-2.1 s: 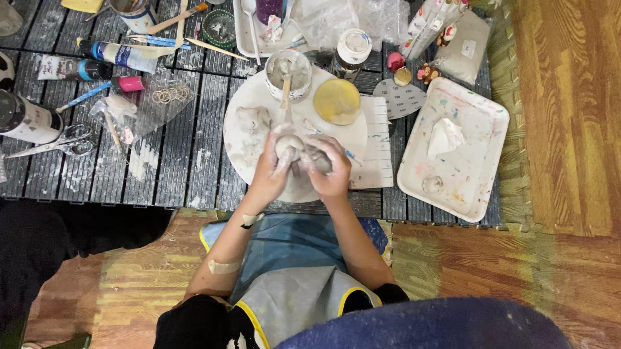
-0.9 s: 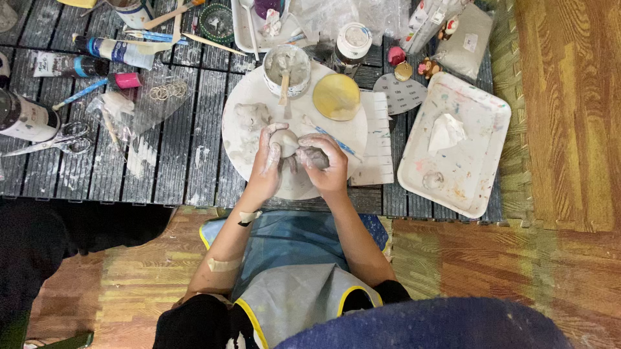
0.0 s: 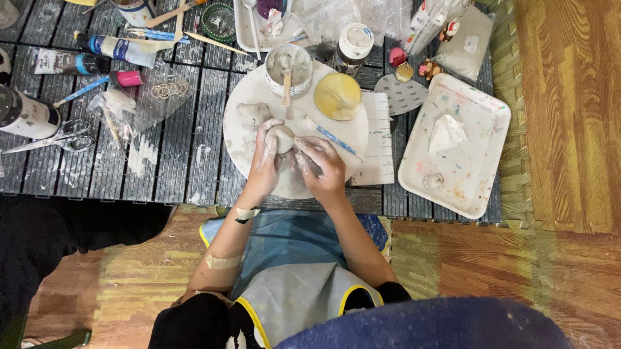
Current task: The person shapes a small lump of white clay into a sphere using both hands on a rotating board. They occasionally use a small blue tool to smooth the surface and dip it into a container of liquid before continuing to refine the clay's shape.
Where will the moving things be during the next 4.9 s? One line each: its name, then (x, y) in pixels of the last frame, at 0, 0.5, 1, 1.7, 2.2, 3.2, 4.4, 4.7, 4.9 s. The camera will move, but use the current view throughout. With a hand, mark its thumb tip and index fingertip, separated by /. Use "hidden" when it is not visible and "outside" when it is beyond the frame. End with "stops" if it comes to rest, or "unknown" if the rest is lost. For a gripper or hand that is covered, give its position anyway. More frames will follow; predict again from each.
smooth clay ball: (280, 139) (271, 135) (273, 136) (280, 141) (279, 137) (298, 146) (290, 142) (289, 143) (285, 138)
left hand: (274, 137)/(282, 123) (262, 133)/(272, 119) (271, 137)/(273, 122) (287, 143)/(282, 125) (278, 141)/(279, 125) (305, 162)/(304, 133) (292, 164)/(291, 125) (285, 159)/(285, 125) (291, 170)/(276, 122)
right hand: (299, 158)/(298, 140) (300, 165)/(292, 133) (287, 175)/(287, 139) (293, 168)/(297, 138) (310, 159)/(314, 136) (321, 156)/(320, 135) (311, 153)/(311, 126) (302, 154)/(294, 125) (303, 152)/(291, 122)

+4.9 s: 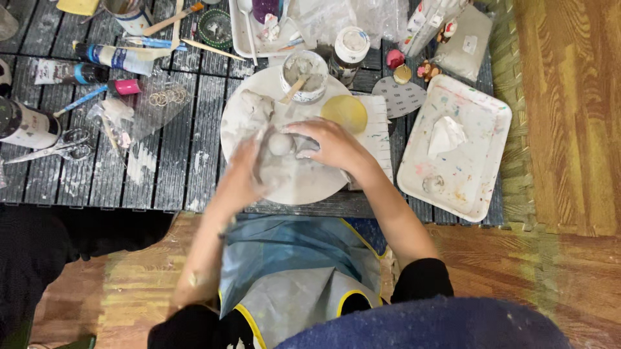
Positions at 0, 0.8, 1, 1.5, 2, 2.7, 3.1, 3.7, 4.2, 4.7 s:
rough clay lump: (255, 105) (255, 105) (255, 105) (255, 105) (255, 105) (255, 105) (255, 105) (255, 105) (255, 105) (252, 134)
left hand: (287, 175)/(270, 127) (285, 152)/(275, 117) (289, 160)/(272, 120) (292, 142)/(275, 121) (274, 159)/(267, 127) (279, 169)/(264, 124) (292, 142)/(275, 117) (288, 160)/(277, 121) (233, 117)/(225, 90) (269, 134)/(267, 115)
right hand: (299, 156)/(286, 127) (308, 138)/(299, 122) (308, 137)/(300, 122) (308, 133)/(304, 116) (299, 142)/(293, 125) (308, 135)/(306, 111) (306, 134)/(306, 107) (303, 134)/(302, 112) (311, 131)/(309, 111) (352, 125)/(354, 112)

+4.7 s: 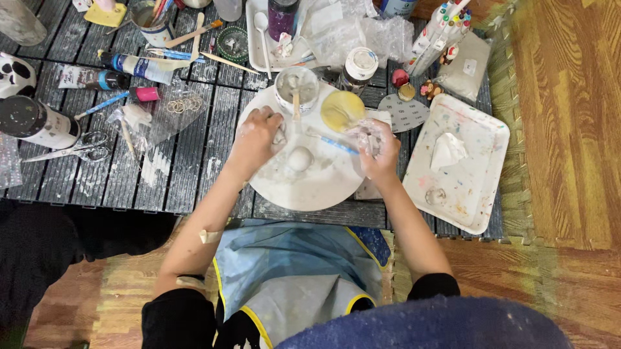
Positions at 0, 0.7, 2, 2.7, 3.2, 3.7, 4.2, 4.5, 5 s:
rough clay lump: (275, 134) (256, 127) (254, 168) (368, 168) (382, 171) (289, 169) (270, 165) (354, 168) (312, 181)
left hand: (281, 140)/(281, 122) (171, 131)/(185, 117) (252, 156)/(251, 149) (318, 178)/(311, 151) (307, 175)/(300, 147) (316, 169)/(287, 149) (271, 153)/(275, 155) (351, 219)/(349, 182) (322, 182)/(319, 164)
right hand: (362, 136)/(364, 123) (247, 135)/(236, 112) (310, 175)/(308, 156) (381, 158)/(381, 152) (369, 162)/(387, 158) (348, 200)/(324, 158) (350, 175)/(332, 154) (354, 176)/(352, 148) (347, 174)/(350, 169)

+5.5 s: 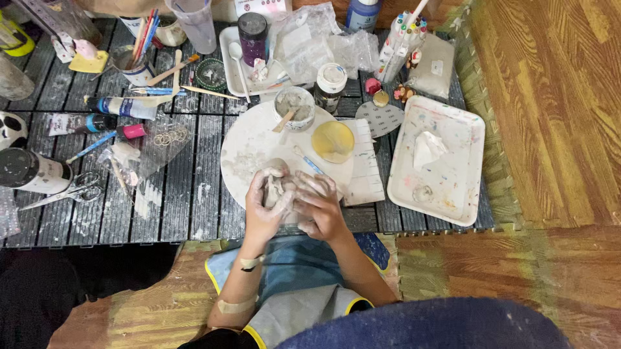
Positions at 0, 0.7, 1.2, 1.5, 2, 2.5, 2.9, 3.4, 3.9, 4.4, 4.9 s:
rough clay lump: (275, 190) (221, 167) (244, 156) (247, 148) (247, 148) (247, 148) (250, 159) (238, 154) (246, 139) (243, 144) (221, 140)
blue sculpting tool: (313, 166) (318, 168) (314, 164) (292, 172) (281, 174) (309, 163) (328, 144) (329, 145) (336, 154) (314, 161) (274, 154)
left hand: (292, 190)/(283, 171) (220, 167)/(217, 164) (256, 155)/(254, 142) (286, 171)/(272, 148) (263, 155)/(265, 150) (239, 147)/(237, 143) (250, 158)/(252, 142) (241, 144)/(237, 138) (264, 149)/(252, 118) (260, 138)/(251, 139) (254, 149)/(249, 127)
right hand: (294, 222)/(295, 206) (346, 179)/(347, 172) (342, 176)/(332, 185) (325, 181)/(316, 186) (320, 181)/(312, 188) (334, 171)/(326, 176) (351, 161)/(341, 166) (351, 160)/(341, 165) (362, 178)/(359, 182) (343, 173)/(348, 170) (296, 190)/(297, 175)

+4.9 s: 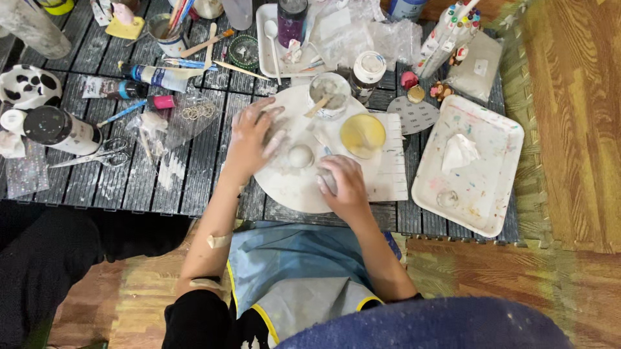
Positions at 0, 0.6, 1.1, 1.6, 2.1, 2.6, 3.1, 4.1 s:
smooth clay ball: (301, 156) (301, 156) (293, 163) (295, 160) (305, 148) (296, 148) (294, 144) (313, 156)
rough clay lump: (262, 122) (250, 119) (234, 132) stops
left hand: (284, 134)/(280, 111) (254, 113)/(255, 99) (298, 178)/(300, 144) (299, 179)/(297, 146) (310, 163)/(307, 133) (308, 163)/(300, 133) (304, 155)/(296, 130) (309, 170)/(309, 142)
right hand: (321, 181)/(324, 165) (332, 160)/(335, 149) (333, 161)/(335, 147) (336, 155)/(337, 146) (325, 154)/(319, 135) (311, 164)/(312, 142) (326, 152)/(320, 144) (321, 156)/(314, 140)

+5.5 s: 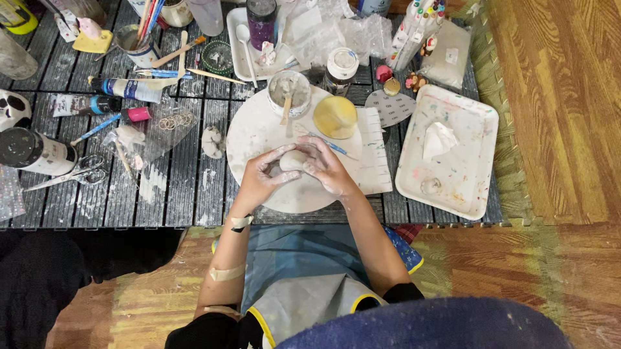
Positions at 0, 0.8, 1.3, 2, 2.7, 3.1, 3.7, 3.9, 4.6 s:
right hand: (304, 166)/(302, 140) (305, 168)/(303, 139) (305, 170)/(303, 138) (317, 161)/(303, 139) (309, 165)/(304, 140) (309, 166)/(302, 144) (314, 164)/(304, 142) (307, 169)/(304, 144) (306, 170)/(303, 144)

